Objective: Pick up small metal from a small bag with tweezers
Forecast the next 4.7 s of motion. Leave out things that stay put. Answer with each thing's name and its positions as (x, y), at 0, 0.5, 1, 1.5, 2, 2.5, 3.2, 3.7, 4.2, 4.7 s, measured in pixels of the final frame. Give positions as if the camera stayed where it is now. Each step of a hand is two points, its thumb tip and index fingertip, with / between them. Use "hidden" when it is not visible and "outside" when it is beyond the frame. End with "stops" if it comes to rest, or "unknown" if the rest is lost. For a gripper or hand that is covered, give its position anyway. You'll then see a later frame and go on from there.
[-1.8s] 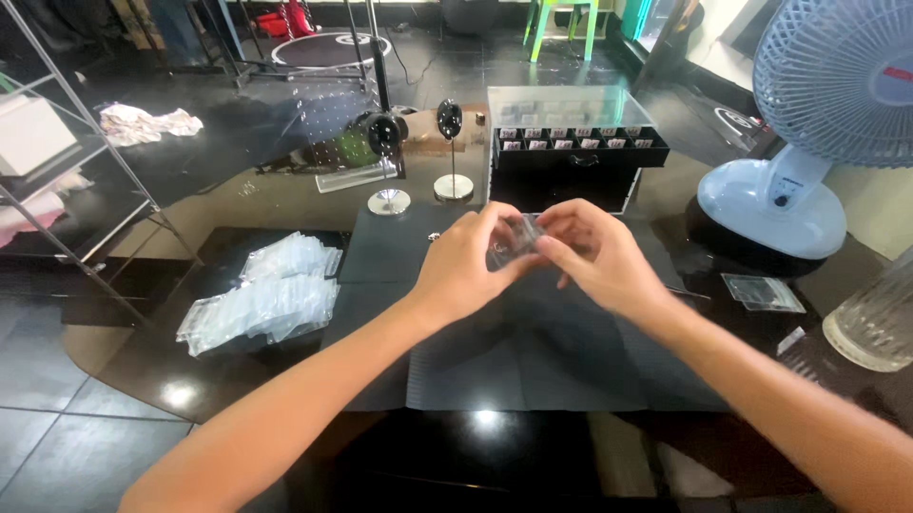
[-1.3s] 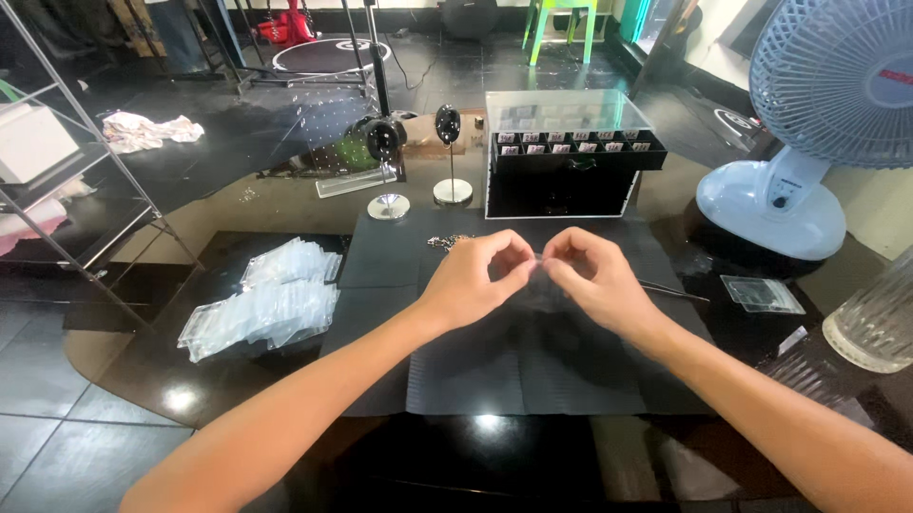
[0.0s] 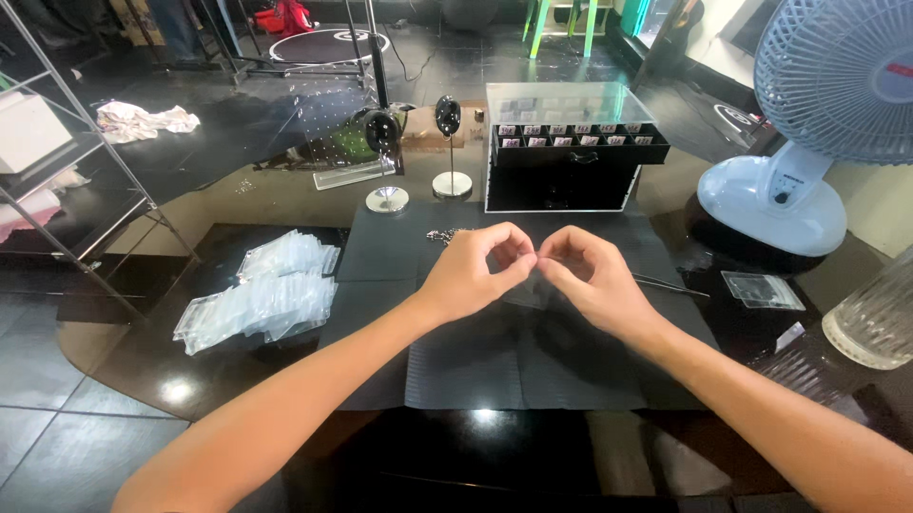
small clear zip bag: (528, 281) (525, 278) (531, 270) (535, 276) (510, 229) (262, 254) hidden hidden hidden hidden
small clear zip bag: (758, 288) (758, 288) (758, 288) (758, 288) (758, 288) (758, 288) (758, 288) (770, 296) (756, 248) (537, 251)
small silver metal piece: hidden hidden hidden hidden hidden hidden hidden hidden (749, 247) (528, 276)
left hand: (533, 259)/(531, 261) (533, 258)/(534, 257) (529, 247)/(532, 249) (535, 252)/(539, 249) (499, 216)/(524, 213) (272, 241)/(274, 225) (354, 215)/(360, 204) (507, 261)/(505, 267) (512, 269)/(513, 277) (546, 242)/(559, 246)
right hand: (541, 264)/(538, 263) (543, 262)/(541, 263) (557, 248)/(555, 255) (550, 255)/(550, 256) (566, 242)/(549, 259) (553, 263)/(540, 275) (718, 254)/(715, 257) (738, 286)/(749, 289) (794, 215)/(795, 238) (548, 276)/(532, 264)

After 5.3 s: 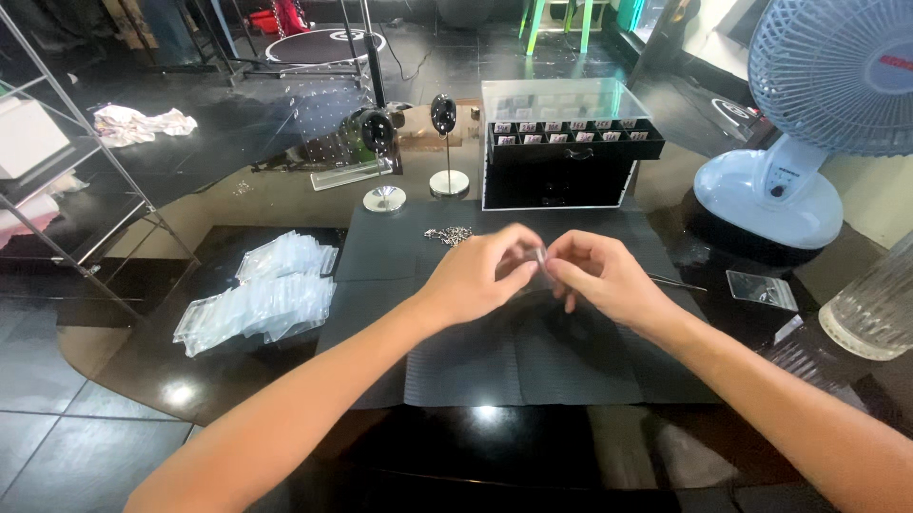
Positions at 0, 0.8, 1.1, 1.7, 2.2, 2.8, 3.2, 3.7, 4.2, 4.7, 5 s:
small clear zip bag: (534, 271) (527, 298) (516, 293) (525, 278) (532, 267) (524, 260) (520, 258) (518, 258) (519, 258) (519, 249) (531, 266)
thin metal tweezers: (663, 281) (663, 281) (663, 281) (663, 281) (663, 281) (653, 280) (648, 280) (653, 277) (602, 234) (595, 245) (573, 265)
left hand: (532, 267)/(540, 251) (541, 281)/(528, 278) (532, 275)/(523, 273) (555, 307)/(548, 292) (540, 286)/(549, 249) (539, 276)/(539, 241) (532, 269)/(537, 240) (529, 269)/(532, 240) (535, 274)/(532, 239) (536, 267)/(532, 227) (545, 284)/(547, 242)
right hand: (549, 266)/(540, 268) (539, 284)/(540, 291) (540, 297)/(534, 292) (542, 299)/(544, 305) (555, 270)/(554, 281) (592, 268)/(590, 246) (639, 276)/(636, 271) (651, 278)/(655, 281) (595, 242)/(585, 223) (593, 247)/(581, 236) (574, 271)/(566, 256)

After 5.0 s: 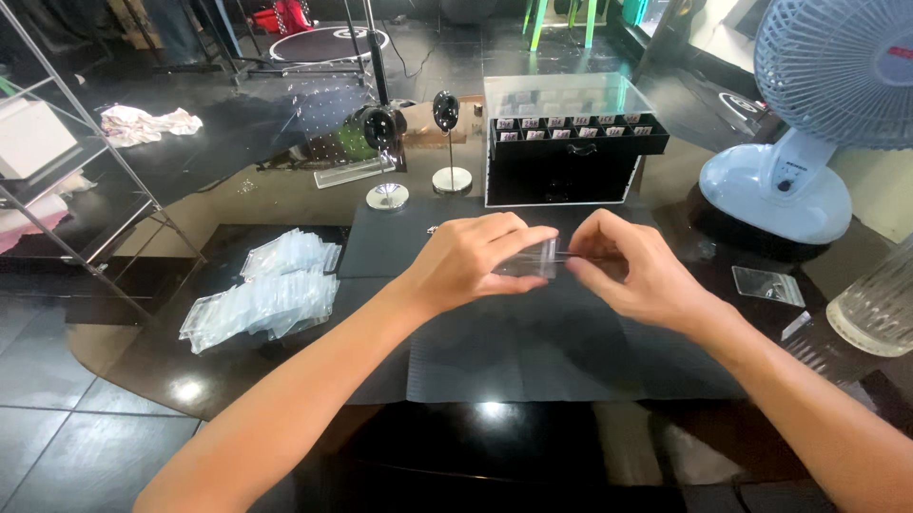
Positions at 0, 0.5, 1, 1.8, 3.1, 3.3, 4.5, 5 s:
small clear zip bag: (529, 258) (530, 260) (523, 249) (383, 144) (515, 236) (518, 234) (545, 272) (543, 263)
thin metal tweezers: (573, 258) (566, 263) (575, 246) (481, 222) hidden hidden (669, 287) (669, 287)
left hand: (545, 277)/(547, 234) (533, 278)/(547, 237) (538, 272)/(542, 228) (406, 151)/(392, 125) (541, 253)/(536, 207) (546, 256)/(537, 210) (541, 242)/(542, 244) (538, 238)/(540, 243)
right hand: (575, 264)/(567, 249) (563, 269)/(556, 257) (579, 245)/(570, 242) (495, 220)/(496, 227) (537, 239)/(534, 231) (536, 228)/(538, 219) (549, 246)/(545, 247) (550, 243)/(547, 242)

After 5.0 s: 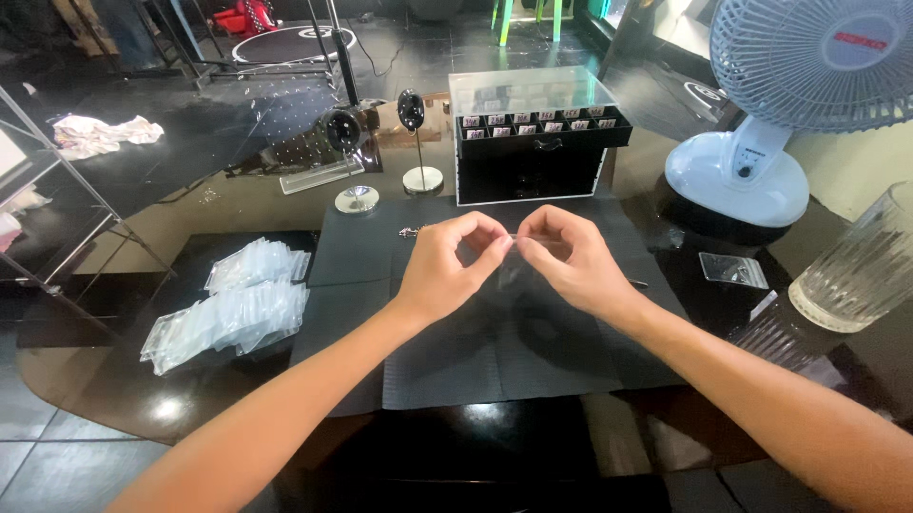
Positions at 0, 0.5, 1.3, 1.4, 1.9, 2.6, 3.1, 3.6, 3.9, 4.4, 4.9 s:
small clear zip bag: (514, 264) (512, 254) (505, 267) (505, 270) (511, 259) (511, 254) (515, 259) (508, 242) (459, 210) (230, 269) hidden
left hand: (507, 240)/(509, 244) (503, 238)/(505, 240) (510, 248)/(506, 245) (509, 246)/(506, 247) (504, 235)/(504, 233) (499, 228)/(499, 230) (506, 236)/(508, 233) (496, 229)/(499, 228) (440, 193)/(451, 196) (242, 245)/(246, 246) (320, 222)/(331, 200)
right hand: (520, 243)/(517, 242) (520, 239)/(519, 243) (517, 244)/(516, 243) (514, 245)/(514, 247) (522, 233)/(522, 238) (520, 241)/(520, 222) (519, 239)/(516, 235) (523, 235)/(521, 236) (523, 242)/(514, 233) (528, 245)/(523, 248) (693, 260)/(707, 263)

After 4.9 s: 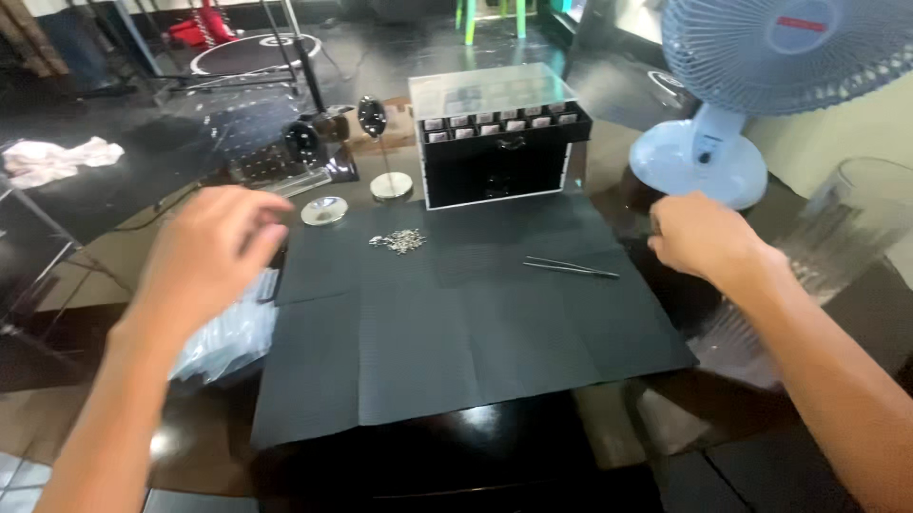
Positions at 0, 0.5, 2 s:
left hand: (278, 234)/(288, 210) (482, 234)/(479, 260) (483, 247)/(473, 246)
right hand: (657, 244)/(671, 246) (666, 203)/(669, 221) (487, 251)/(480, 251)

